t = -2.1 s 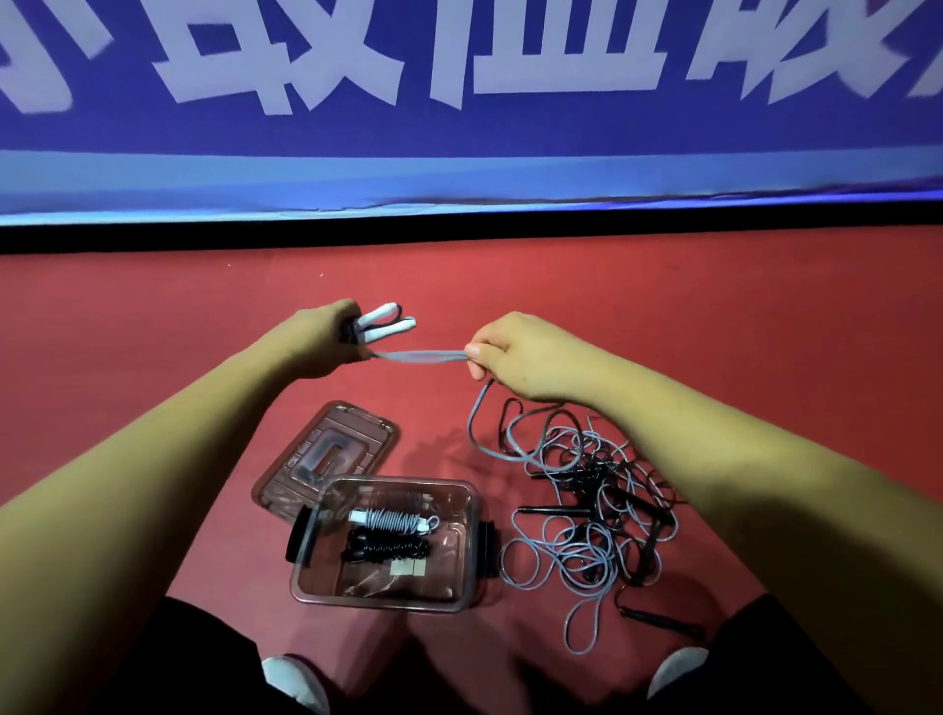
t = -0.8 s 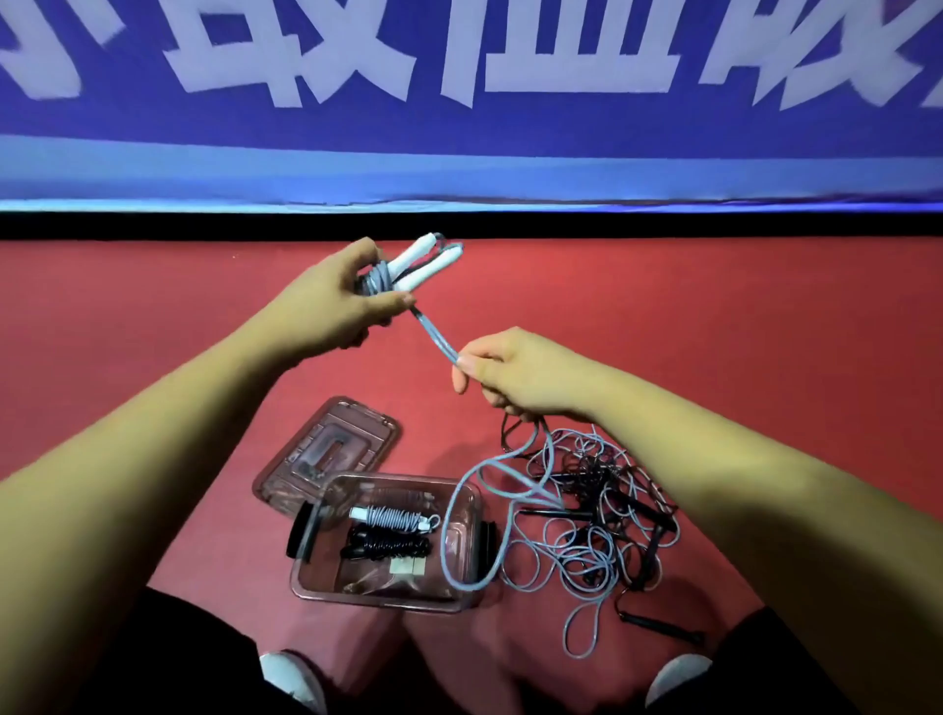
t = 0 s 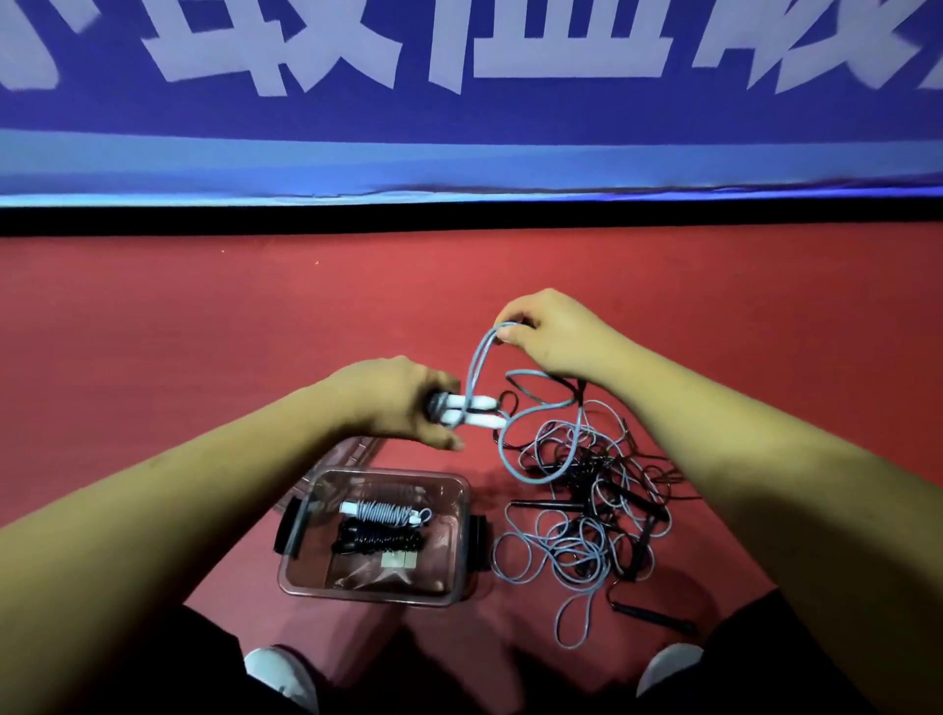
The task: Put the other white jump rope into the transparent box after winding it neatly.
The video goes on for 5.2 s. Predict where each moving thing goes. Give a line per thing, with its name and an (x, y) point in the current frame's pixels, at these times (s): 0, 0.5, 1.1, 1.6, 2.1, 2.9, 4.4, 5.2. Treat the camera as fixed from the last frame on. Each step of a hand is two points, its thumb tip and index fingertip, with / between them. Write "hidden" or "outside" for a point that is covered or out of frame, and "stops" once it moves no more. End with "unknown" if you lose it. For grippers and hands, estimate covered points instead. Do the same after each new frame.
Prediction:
white-handled jump rope with gray cord: (451, 410) (445, 360) (391, 265) (386, 322) (459, 398) (365, 261) (408, 279) (404, 336)
left hand: (457, 441)/(446, 410) (447, 376)/(432, 361) (417, 280)/(410, 274) (372, 333)/(378, 315) (474, 413)/(432, 392) (400, 269)/(381, 255) (449, 286)/(459, 257) (416, 353)/(411, 325)
right hand: (498, 328)/(495, 336) (500, 324)/(501, 335) (458, 346)/(465, 361) (434, 357)/(455, 375) (482, 301)/(481, 306) (449, 334)/(452, 361) (467, 312)/(452, 313) (431, 357)/(469, 367)

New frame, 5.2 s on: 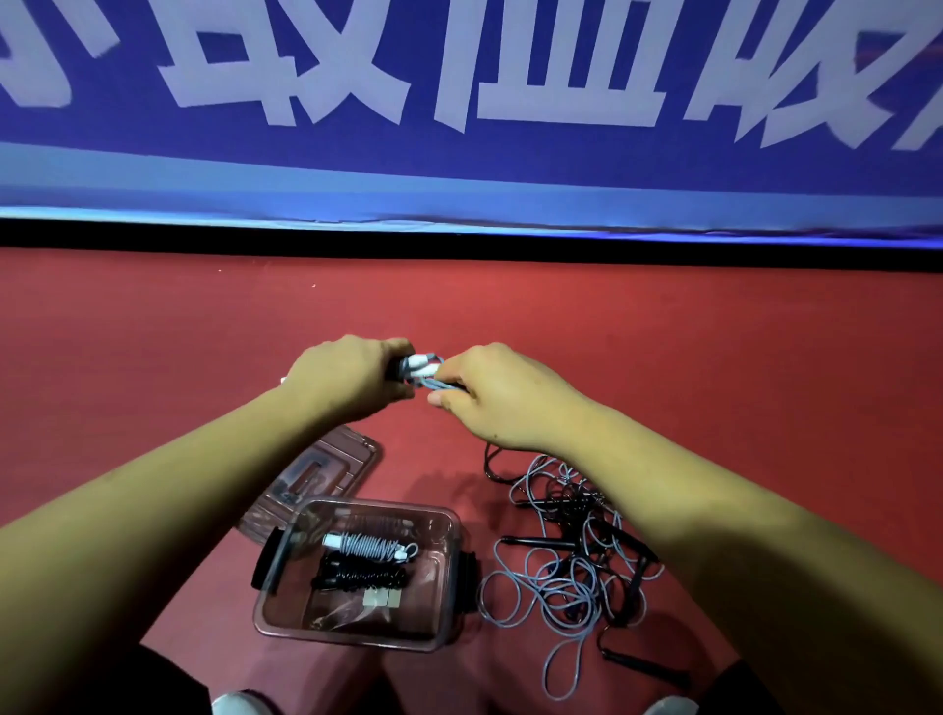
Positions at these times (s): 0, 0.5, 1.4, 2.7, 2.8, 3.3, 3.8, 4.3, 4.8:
white-handled jump rope with gray cord: (404, 369) (457, 399) (420, 355) (435, 409) (429, 417) (449, 355) (427, 360) (422, 380) (424, 384)
left hand: (414, 384)/(411, 356) (499, 419)/(480, 423) (447, 305)/(461, 301) (463, 434)/(416, 418) (460, 450)/(417, 436) (486, 392)/(456, 343) (463, 311)/(459, 301) (441, 310)/(462, 318) (447, 318)/(458, 327)
right hand: (431, 391)/(469, 404) (471, 323)/(476, 338) (480, 355)/(475, 365) (454, 397)/(463, 401) (448, 394)/(457, 410) (468, 306)/(465, 339) (477, 299)/(481, 322) (479, 295)/(472, 300) (498, 290)/(491, 276)

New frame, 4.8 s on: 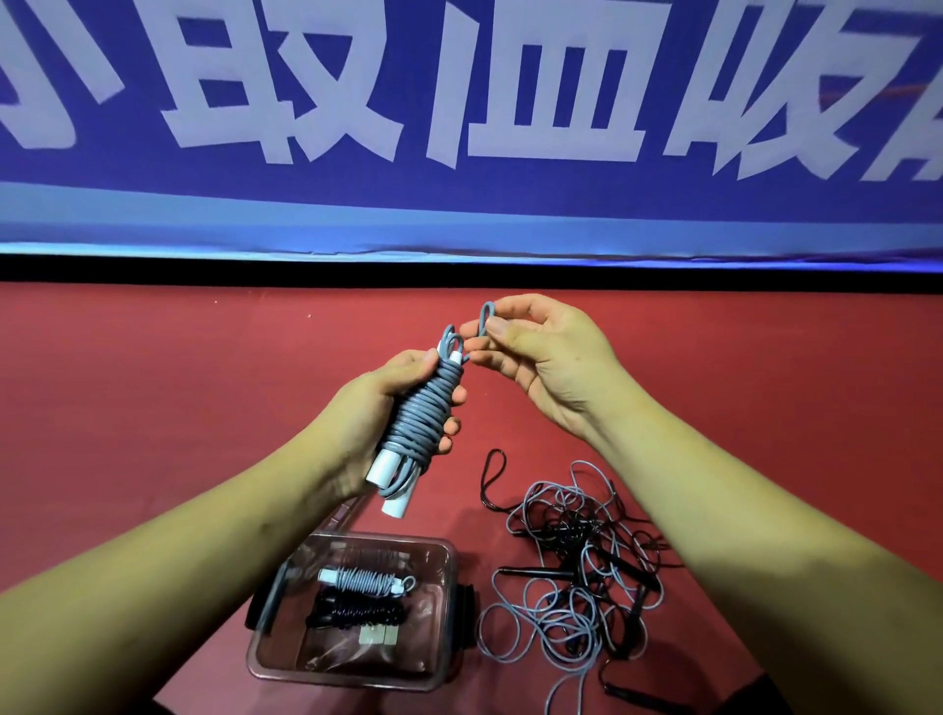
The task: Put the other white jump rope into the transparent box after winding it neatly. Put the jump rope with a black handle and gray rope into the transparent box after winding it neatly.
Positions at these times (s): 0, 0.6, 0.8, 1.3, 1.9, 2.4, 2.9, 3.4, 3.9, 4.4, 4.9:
white-handled jump rope with gray cord: (420, 420) (417, 426) (417, 426) (399, 431) (404, 441) (393, 453) (415, 407) (357, 577) (355, 646) stops
left hand: (441, 356)/(452, 365) (445, 344)/(452, 360) (455, 352)/(449, 369) (451, 360)/(439, 376) (452, 361)/(476, 397) (462, 399)/(452, 417) (376, 396)/(374, 395) (317, 562)/(308, 564) (313, 600)/(315, 600) (489, 537)/(490, 541) (522, 567)/(522, 562)
right hand: (489, 329)/(482, 316) (472, 362)/(470, 361) (471, 364)/(473, 362) (466, 359)/(453, 348) (461, 374)/(466, 367) (452, 385)/(460, 390) (484, 395)/(488, 402) (405, 568)/(407, 567) (389, 621)/(384, 623) (546, 555)/(547, 554) (553, 586)/(547, 577)

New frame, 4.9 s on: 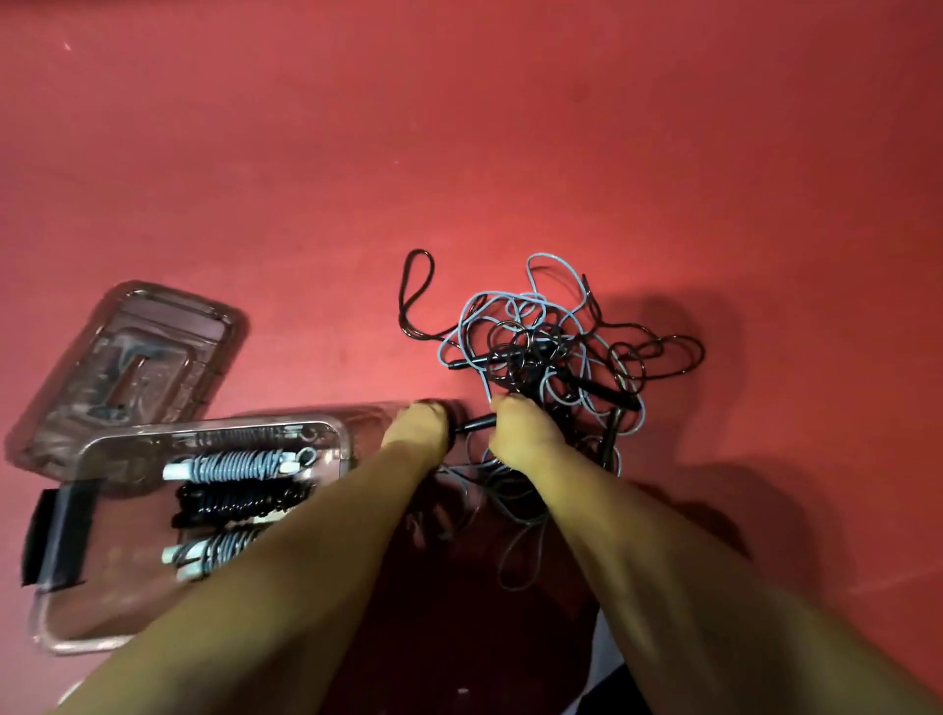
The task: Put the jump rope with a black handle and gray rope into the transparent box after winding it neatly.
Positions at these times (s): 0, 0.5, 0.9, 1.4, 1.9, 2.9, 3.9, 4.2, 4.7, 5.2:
black-handled jump rope with gray cord: (477, 423) (449, 294) hidden hidden hidden hidden hidden hidden hidden hidden
left hand: (459, 416)/(462, 405) (407, 259)/(394, 241) unknown
right hand: (504, 429)/(497, 417) (455, 331)/(454, 337) unknown

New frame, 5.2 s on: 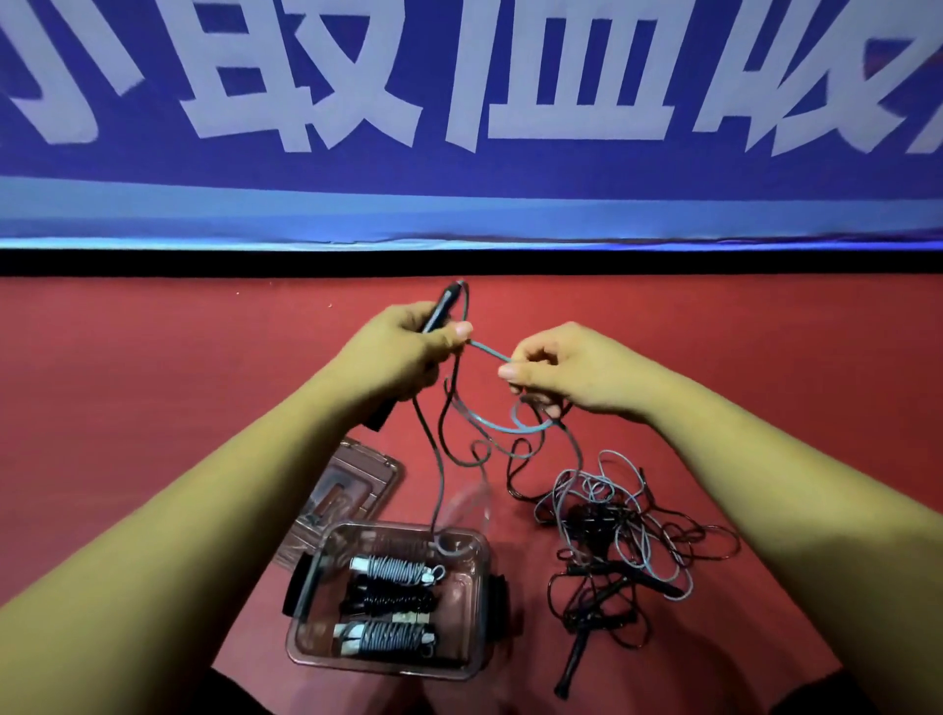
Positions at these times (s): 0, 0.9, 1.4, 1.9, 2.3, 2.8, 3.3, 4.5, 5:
black-handled jump rope with gray cord: (417, 354) (426, 366) (406, 445) (357, 408) (412, 375) (436, 407) (375, 377) (504, 445) (522, 429)
left hand: (464, 329)/(452, 342) (467, 336)/(459, 332) (480, 383)/(481, 416) (399, 334)/(393, 356) (442, 331)/(438, 334) (492, 363)/(483, 382) (418, 310)/(418, 344) (529, 470)/(530, 470) (559, 436)/(545, 443)
right hand: (499, 367)/(517, 390) (515, 407)/(522, 428) (505, 405)/(504, 427) (542, 407)/(538, 420) (487, 378)/(491, 423) (495, 398)/(485, 422) (506, 384)/(506, 408) (583, 290)/(582, 292) (577, 313)/(574, 307)

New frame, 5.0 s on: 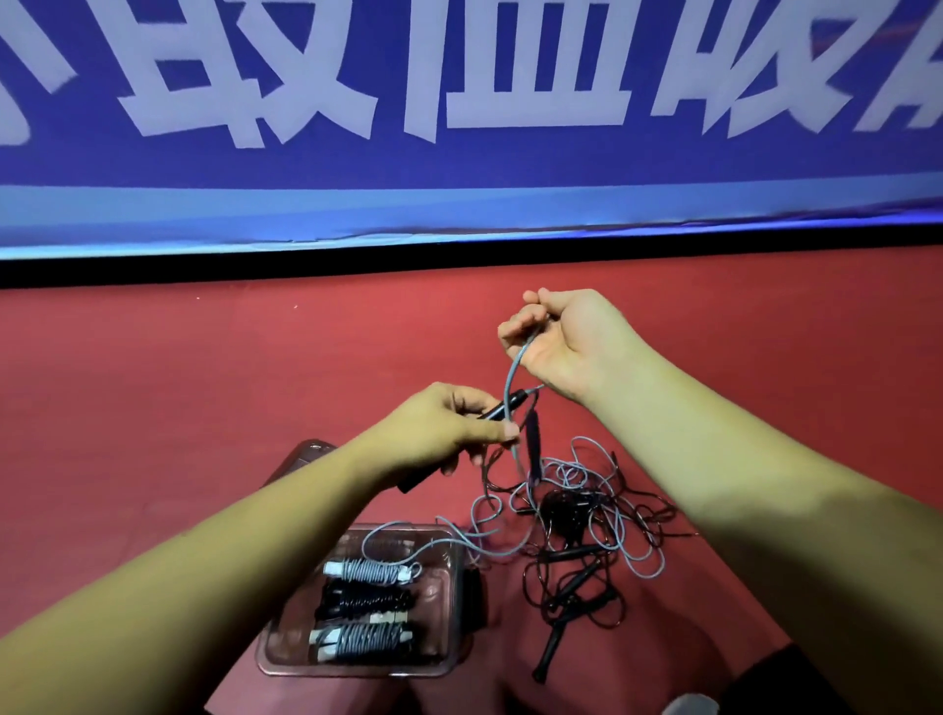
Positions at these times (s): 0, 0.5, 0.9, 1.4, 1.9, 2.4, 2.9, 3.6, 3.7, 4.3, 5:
black-handled jump rope with gray cord: (479, 423) (407, 371) (426, 438) (441, 423) (459, 411) (413, 323) (371, 311) (361, 299) (360, 304) (323, 316) (317, 335)
left hand: (516, 428)/(504, 436) (439, 320)/(440, 331) (470, 388)/(480, 408) (464, 425)/(497, 425) (472, 432)/(499, 442) (440, 330)/(443, 335) (396, 296)/(403, 297) (388, 276)/(400, 293) (397, 293)/(398, 302) (345, 284)/(341, 308) (334, 346)/(320, 349)
right hand: (529, 302)/(524, 297) (431, 402)/(428, 426) (464, 340)/(494, 365) (461, 324)/(508, 359) (479, 323)/(499, 364) (498, 322)/(489, 345) (435, 391)/(429, 426) (441, 394)/(442, 426) (436, 395)/(442, 423) (439, 398)/(439, 411) (470, 369)/(476, 391)

